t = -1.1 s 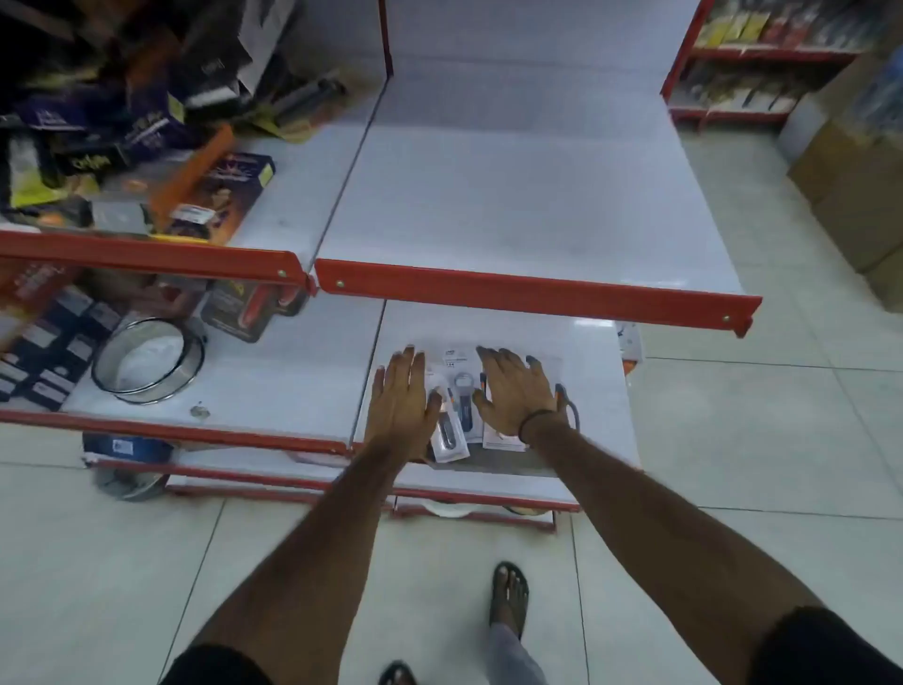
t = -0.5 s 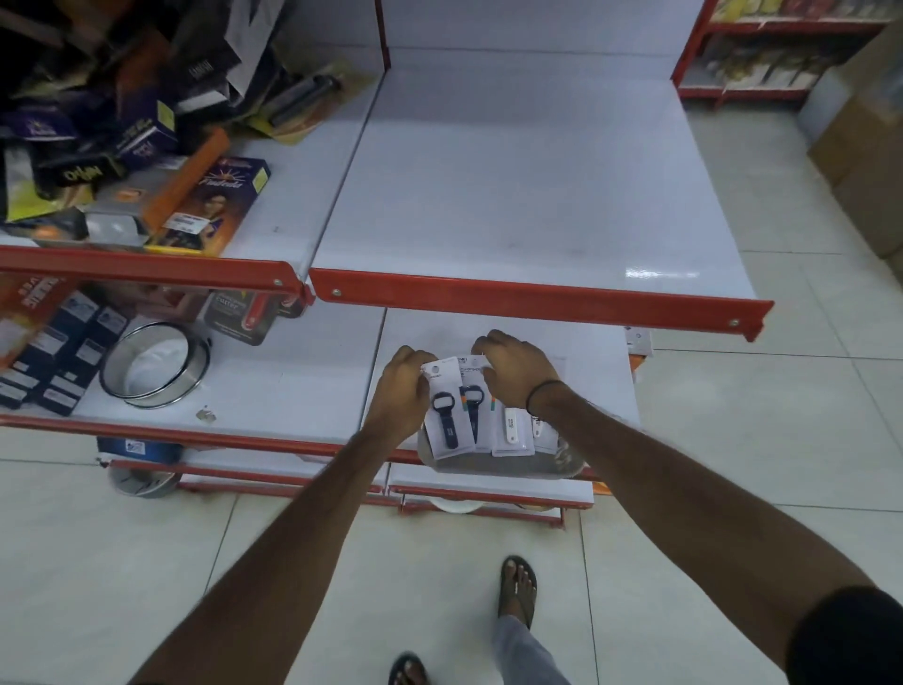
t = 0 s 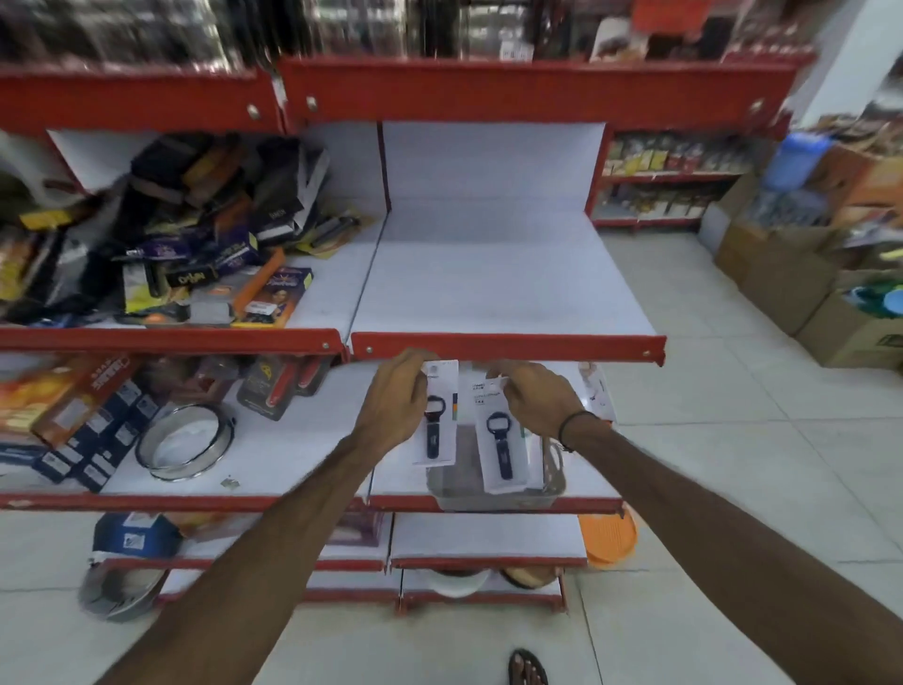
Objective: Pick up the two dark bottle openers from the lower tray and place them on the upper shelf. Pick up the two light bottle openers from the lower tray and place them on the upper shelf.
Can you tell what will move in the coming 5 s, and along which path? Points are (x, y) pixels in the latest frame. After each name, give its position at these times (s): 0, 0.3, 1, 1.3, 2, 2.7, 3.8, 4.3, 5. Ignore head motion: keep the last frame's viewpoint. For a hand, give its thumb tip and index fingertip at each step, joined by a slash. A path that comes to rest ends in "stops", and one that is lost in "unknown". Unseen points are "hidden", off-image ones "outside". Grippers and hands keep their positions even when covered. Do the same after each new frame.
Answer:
dark bottle opener on card: (435, 417) (426, 324) (419, 308) (417, 313) (425, 300) stops
dark bottle opener on card: (499, 435) (506, 337) (467, 304) stops
white bottle opener on card: (501, 449) (501, 449) (501, 449) (501, 449) (501, 449) (501, 449) (494, 412) (513, 281) (515, 322)
white bottle opener on card: (527, 440) (527, 440) (527, 440) (527, 440) (527, 440) (527, 440) (549, 412) (575, 272) (561, 323)
left hand: (414, 367)/(431, 358) (408, 267)/(429, 266) (405, 272)/(413, 263) (420, 308)/(418, 290) (446, 336)/(457, 319) (496, 436)/(486, 406) (489, 349)/(506, 345) (492, 232)/(509, 232) (446, 294)/(444, 272)
right hand: (514, 379)/(494, 370) (527, 275)/(503, 274) (478, 268)/(468, 264) (463, 299)/(466, 292) (486, 330)/(489, 326) (523, 428)/(526, 396) (560, 358)/(546, 352) (590, 226)/(571, 225) (487, 294)/(485, 270)

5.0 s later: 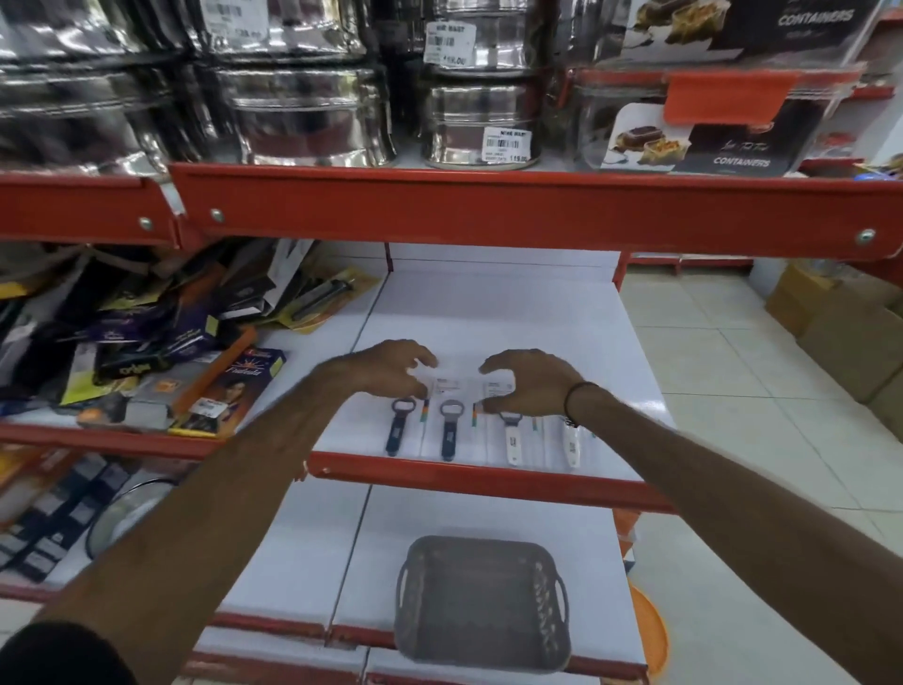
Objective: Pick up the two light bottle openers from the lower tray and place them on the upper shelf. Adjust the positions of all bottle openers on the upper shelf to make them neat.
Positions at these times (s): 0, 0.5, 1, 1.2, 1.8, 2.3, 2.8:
dark bottle opener on card: (450, 421) (447, 425) (444, 421) (445, 423) (446, 423) (445, 447) (445, 447)
white bottle opener on card: (571, 439) (571, 439) (571, 439) (571, 439) (571, 439) (567, 430) (550, 429)
left hand: (426, 400)/(430, 365) (388, 448)/(402, 396) (409, 435)/(415, 384) (445, 441)/(449, 392) (448, 456)/(452, 405) (503, 462)/(501, 411) (503, 460)/(500, 408)
right hand: (474, 409)/(478, 370) (445, 451)/(449, 401) (457, 443)/(460, 383) (507, 449)/(503, 388) (504, 462)/(502, 399) (580, 469)/(568, 410) (562, 467)/(552, 404)

